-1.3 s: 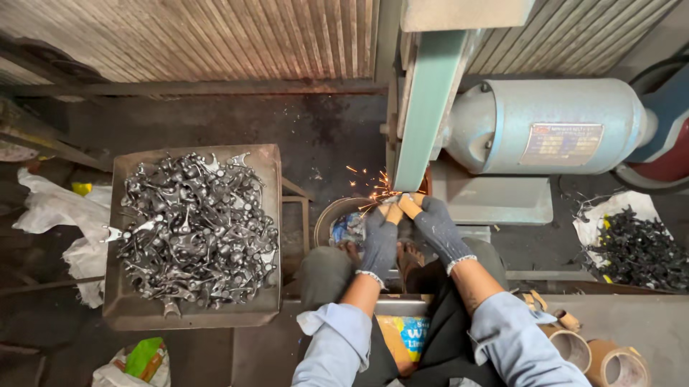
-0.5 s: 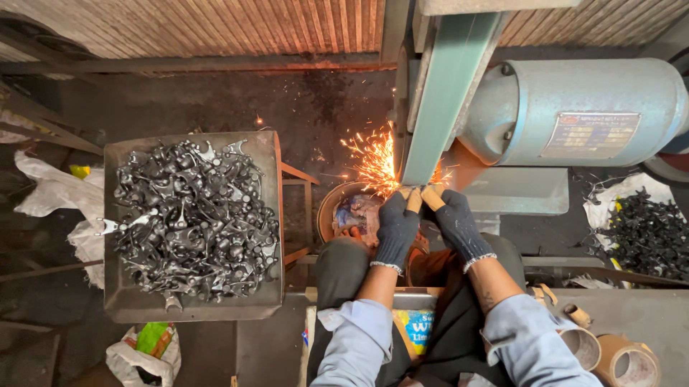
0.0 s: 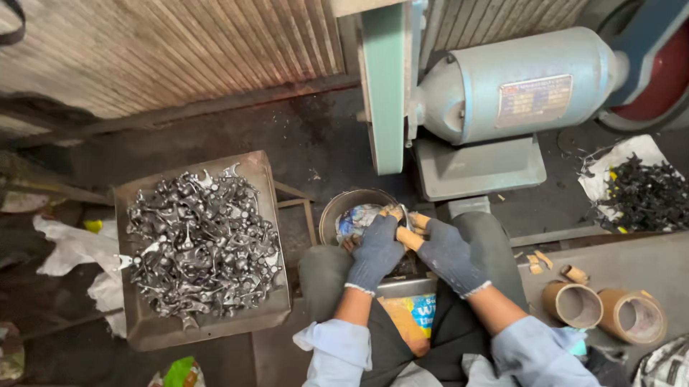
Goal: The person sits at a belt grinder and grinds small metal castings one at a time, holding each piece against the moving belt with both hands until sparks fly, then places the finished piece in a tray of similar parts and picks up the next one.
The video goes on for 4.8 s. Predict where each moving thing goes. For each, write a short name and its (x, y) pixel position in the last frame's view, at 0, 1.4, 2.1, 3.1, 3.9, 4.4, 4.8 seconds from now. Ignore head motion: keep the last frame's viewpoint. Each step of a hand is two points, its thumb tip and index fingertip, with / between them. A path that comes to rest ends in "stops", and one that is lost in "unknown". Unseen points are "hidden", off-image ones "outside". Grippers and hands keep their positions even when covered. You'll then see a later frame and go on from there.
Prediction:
small forked metal casting: (404, 216) (395, 187) (394, 186) hidden hidden hidden hidden
small forked metal casting: hidden hidden hidden hidden (397, 194) (414, 179) (423, 174)
left hand: (404, 238)/(400, 212) (396, 185)/(404, 183) (397, 215)/(398, 208) (270, 242)/(272, 229) (399, 205)/(391, 211) (406, 190)/(408, 185) (422, 183)/(427, 181)
right hand: (407, 233)/(415, 216) (387, 203)/(387, 185) (396, 194)/(387, 195) (408, 239)/(405, 220) (407, 193)/(390, 200) (420, 183)/(419, 181) (430, 176)/(428, 173)

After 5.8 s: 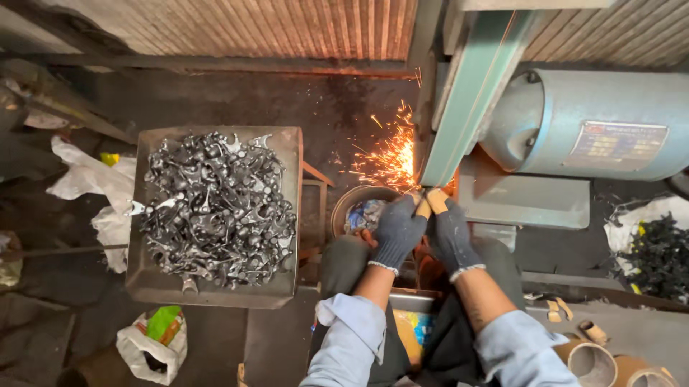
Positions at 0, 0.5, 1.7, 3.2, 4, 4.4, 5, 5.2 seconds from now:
small forked metal casting: (422, 192) (433, 195) (429, 212) (427, 194) (422, 190) (450, 196) (410, 219) hidden
left hand: (426, 207)/(419, 204) (425, 205)/(438, 204) (436, 234)/(427, 215) (431, 201)/(441, 200) (414, 221)/(414, 205) (444, 210)/(447, 223) (295, 222)/(292, 222) (289, 224)/(285, 216)
right hand: (432, 183)/(419, 186) (430, 194)/(425, 199) (436, 224)/(436, 211) (415, 213)/(415, 197) (424, 198)/(415, 204) (457, 188)/(444, 192) (427, 230)/(427, 215) (387, 261)/(389, 238)

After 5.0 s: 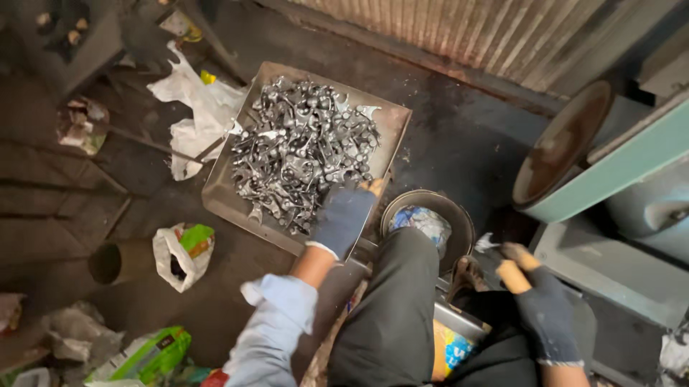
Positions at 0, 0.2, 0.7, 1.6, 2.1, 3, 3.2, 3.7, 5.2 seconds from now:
small forked metal casting: hidden hidden hidden (474, 258) (504, 218) (521, 253) (514, 224) (511, 221) (540, 234)
left hand: (373, 200)/(369, 199) (367, 200)/(366, 191) (368, 212)/(364, 178) (468, 275)/(454, 273) (506, 230)/(507, 227) (500, 266)/(497, 252) (501, 242)/(502, 233) (511, 233)/(505, 224) (533, 241)/(526, 241)
right hand: (505, 263)/(506, 248) (447, 274)/(454, 253) (447, 287)/(456, 269) (490, 279)/(483, 259) (520, 220)/(501, 215) (517, 255)/(539, 238) (518, 228)/(511, 223) (530, 217)/(511, 212) (550, 248)/(541, 237)

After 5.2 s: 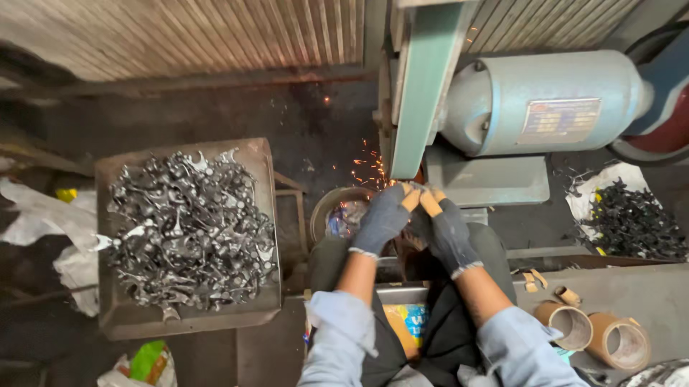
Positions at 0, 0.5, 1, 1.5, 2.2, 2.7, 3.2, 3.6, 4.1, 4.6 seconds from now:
small forked metal casting: (417, 187) (409, 204) (411, 217) (407, 203) (392, 202) (402, 190) (423, 180) hidden hidden hidden
small forked metal casting: hidden hidden hidden hidden hidden hidden hidden hidden (397, 238) (392, 186)
left hand: (415, 196)/(412, 197) (413, 223)/(415, 204) (407, 237)/(410, 206) (414, 228)/(413, 214) (410, 232)/(400, 194) (407, 215)/(411, 218) (405, 207)/(396, 197) (269, 243)/(267, 241) (408, 253)/(389, 229) (395, 190)/(387, 195)
right hand: (427, 195)/(420, 188) (407, 219)/(397, 193) (402, 230)/(406, 193) (405, 232)/(395, 209) (395, 213)/(384, 206) (409, 194)/(398, 199) (433, 184)/(426, 176) (373, 272)/(371, 246) (406, 225)/(393, 225) (396, 177)/(381, 176)

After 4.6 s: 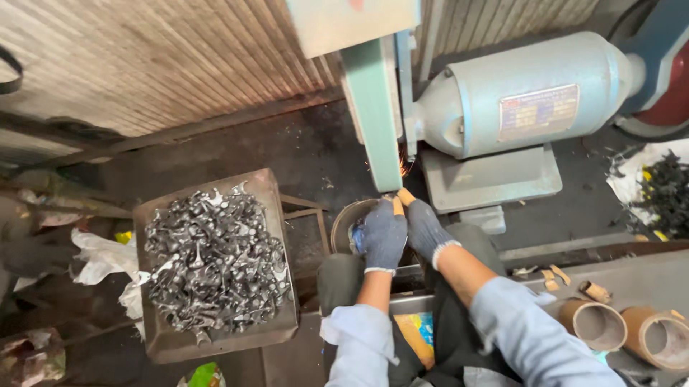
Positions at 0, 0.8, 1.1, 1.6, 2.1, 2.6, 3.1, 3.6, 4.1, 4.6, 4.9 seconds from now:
small forked metal casting: (391, 197) (419, 201) (396, 192) (421, 206) (385, 196) (395, 196) (396, 196) (407, 193) (403, 218) (396, 199) (407, 224)
left hand: (394, 200)/(389, 206) (419, 208)/(421, 204) (398, 200)/(401, 193) (421, 226)/(411, 210) (391, 207)/(388, 202) (398, 210)/(391, 208) (398, 204)/(407, 197) (409, 196)/(408, 191) (414, 245)/(404, 214) (402, 207)/(408, 199) (412, 248)/(398, 218)
right hand: (392, 188)/(378, 189) (426, 204)/(420, 211) (403, 191)/(398, 192) (423, 209)/(425, 186) (385, 195)/(380, 202) (398, 187)/(385, 194) (399, 194)/(397, 198) (414, 191)/(406, 195) (408, 233)/(409, 223) (389, 213)/(389, 211) (402, 239)/(397, 224)

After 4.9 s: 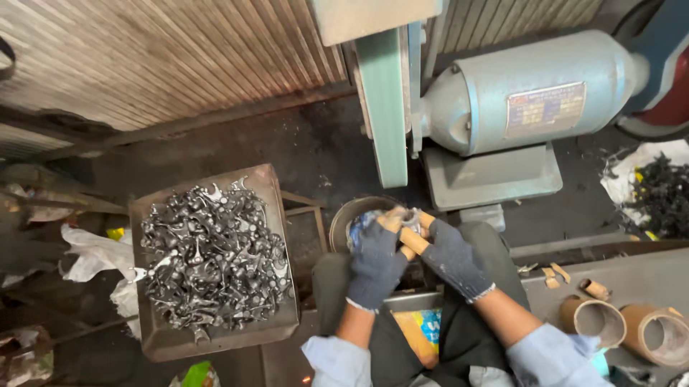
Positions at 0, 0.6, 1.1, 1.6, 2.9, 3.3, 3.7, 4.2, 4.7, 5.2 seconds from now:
small forked metal casting: (410, 220) (397, 196) (396, 213) (404, 194) hidden hidden hidden hidden hidden hidden
small forked metal casting: hidden hidden hidden hidden (387, 245) (392, 200) (395, 196) (411, 188) (414, 205) (403, 192)
left hand: (415, 244)/(401, 214) (395, 192)/(409, 192) (416, 243)/(408, 213) (411, 215)/(417, 217) (395, 271)/(384, 261) (393, 210)/(392, 215) (397, 205)/(400, 200) (408, 195)/(410, 189) (411, 220)/(408, 207) (407, 205)/(401, 200)
right hand: (406, 235)/(400, 220) (387, 209)/(386, 194) (402, 221)/(391, 220) (407, 194)/(400, 202) (391, 230)/(378, 232) (401, 196)/(383, 205) (403, 201)/(403, 198) (417, 191)/(414, 188) (411, 210)/(414, 194) (400, 187)/(397, 197)

